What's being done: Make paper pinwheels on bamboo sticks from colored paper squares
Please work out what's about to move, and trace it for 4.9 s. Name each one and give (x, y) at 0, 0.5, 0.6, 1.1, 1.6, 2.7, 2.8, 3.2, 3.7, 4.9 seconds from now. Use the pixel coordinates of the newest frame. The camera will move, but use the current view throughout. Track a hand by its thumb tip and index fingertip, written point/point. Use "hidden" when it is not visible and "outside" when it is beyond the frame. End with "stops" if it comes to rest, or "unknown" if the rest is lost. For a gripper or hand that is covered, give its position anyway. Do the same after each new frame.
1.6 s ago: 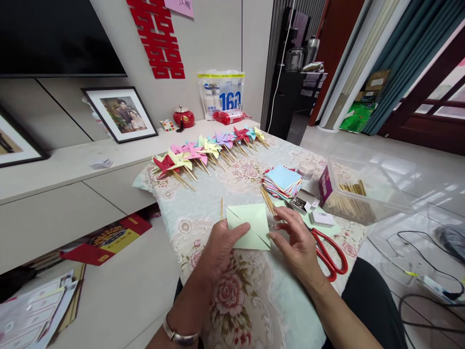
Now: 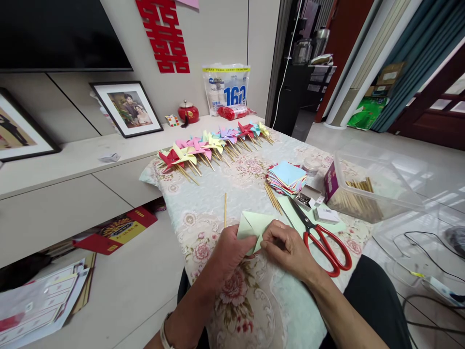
light green pinwheel paper: (255, 230) (256, 232) (256, 232) (255, 233) (261, 247) (270, 230) (268, 230) (266, 229) (260, 224) (261, 227)
left hand: (261, 239)/(261, 236) (258, 242)/(259, 242) (258, 243)/(258, 244) (258, 241)/(258, 239) (252, 252)/(256, 252) (275, 244)/(271, 222) (276, 241)/(271, 223) (271, 235)/(270, 225) (264, 225)/(266, 219) (265, 229)/(266, 221)
right hand: (264, 242)/(268, 251) (264, 243)/(271, 252) (264, 244)/(271, 252) (263, 240)/(269, 249) (270, 243)/(259, 217) (271, 233)/(274, 202) (271, 233)/(274, 202) (269, 231)/(273, 203) (268, 224)/(272, 202) (276, 241)/(268, 241)

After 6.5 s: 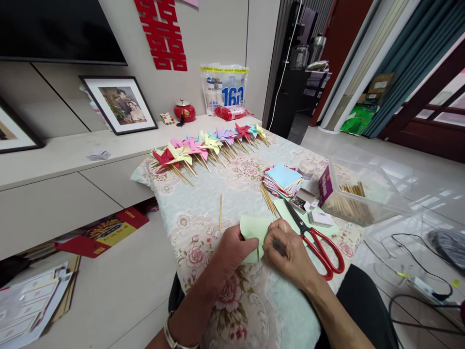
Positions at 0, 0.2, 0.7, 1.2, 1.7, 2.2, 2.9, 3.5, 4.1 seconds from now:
light green pinwheel paper: (256, 236) (257, 235) (256, 235) (256, 237) (259, 243) (264, 250) (269, 242) (270, 236) (255, 238)
left hand: (260, 243)/(260, 239) (261, 243)/(261, 239) (262, 244)/(260, 240) (261, 245)/(259, 242) (256, 250)/(259, 248) (256, 256)/(260, 258) (264, 231)/(262, 235) (274, 241)/(270, 231) (257, 235)/(257, 232)
right hand: (268, 243)/(268, 252) (268, 242)/(269, 251) (268, 243)/(268, 250) (268, 243)/(268, 250) (278, 234)/(275, 216) (264, 254)/(260, 216) (271, 242)/(271, 208) (271, 237)/(277, 206) (273, 238)/(268, 236)

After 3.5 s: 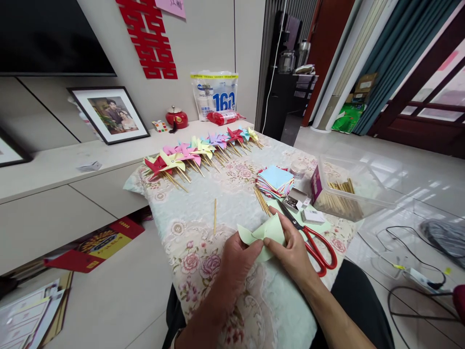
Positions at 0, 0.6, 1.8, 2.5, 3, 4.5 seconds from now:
light green pinwheel paper: (263, 237) (248, 240) (248, 244) (248, 247) (248, 248) (251, 254)
left hand: (267, 241)/(264, 232) (250, 237)/(250, 234) (254, 247)/(253, 244) (255, 250)/(255, 248) (254, 250)/(254, 248) (247, 257)/(249, 256)
right hand: (264, 238)/(269, 207) (265, 239)/(260, 237) (256, 249)/(261, 255) (261, 253)/(266, 258) (261, 253)/(265, 257) (265, 245)/(258, 218)

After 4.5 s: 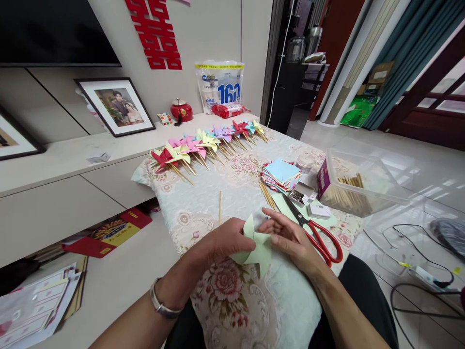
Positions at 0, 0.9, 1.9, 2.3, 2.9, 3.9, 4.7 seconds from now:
light green pinwheel paper: (256, 245) (266, 242) (267, 233) (265, 235) (256, 233) (250, 233) (253, 237)
left hand: (252, 247)/(254, 247) (260, 244)/(262, 242) (275, 233)/(272, 230) (269, 237)/(270, 229) (260, 234)/(264, 223) (252, 236)/(252, 234) (257, 241)/(257, 237)
right hand: (271, 236)/(264, 210) (265, 244)/(261, 209) (270, 231)/(269, 203) (267, 234)/(268, 204) (269, 231)/(268, 208) (265, 244)/(259, 247) (264, 243)/(268, 250)

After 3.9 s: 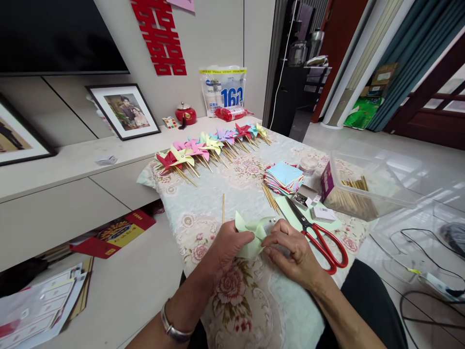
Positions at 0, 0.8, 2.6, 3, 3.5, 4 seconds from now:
light green pinwheel paper: (254, 236) (256, 239) hidden (254, 190) (256, 193) (258, 194)
right hand: (268, 247)/(262, 250) (267, 246)/(271, 253) (275, 219)/(273, 223) (273, 223)/(270, 227) (266, 196)/(275, 206) (270, 200)/(276, 208)

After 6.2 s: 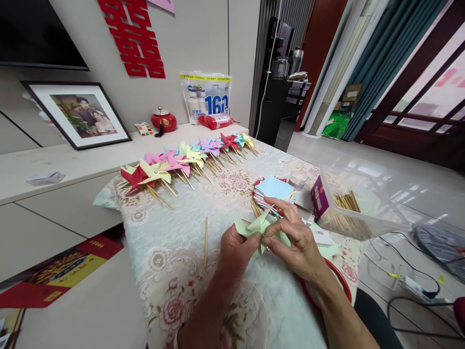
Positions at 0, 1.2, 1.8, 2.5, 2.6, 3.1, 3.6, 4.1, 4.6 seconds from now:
right hand: (265, 235)/(267, 242) (264, 238)/(266, 238) (265, 237)/(267, 243) (264, 238)/(268, 244) (265, 239)/(268, 244) (264, 239)/(267, 244) (261, 235)/(266, 239) (262, 232)/(266, 232) (262, 231)/(268, 235)

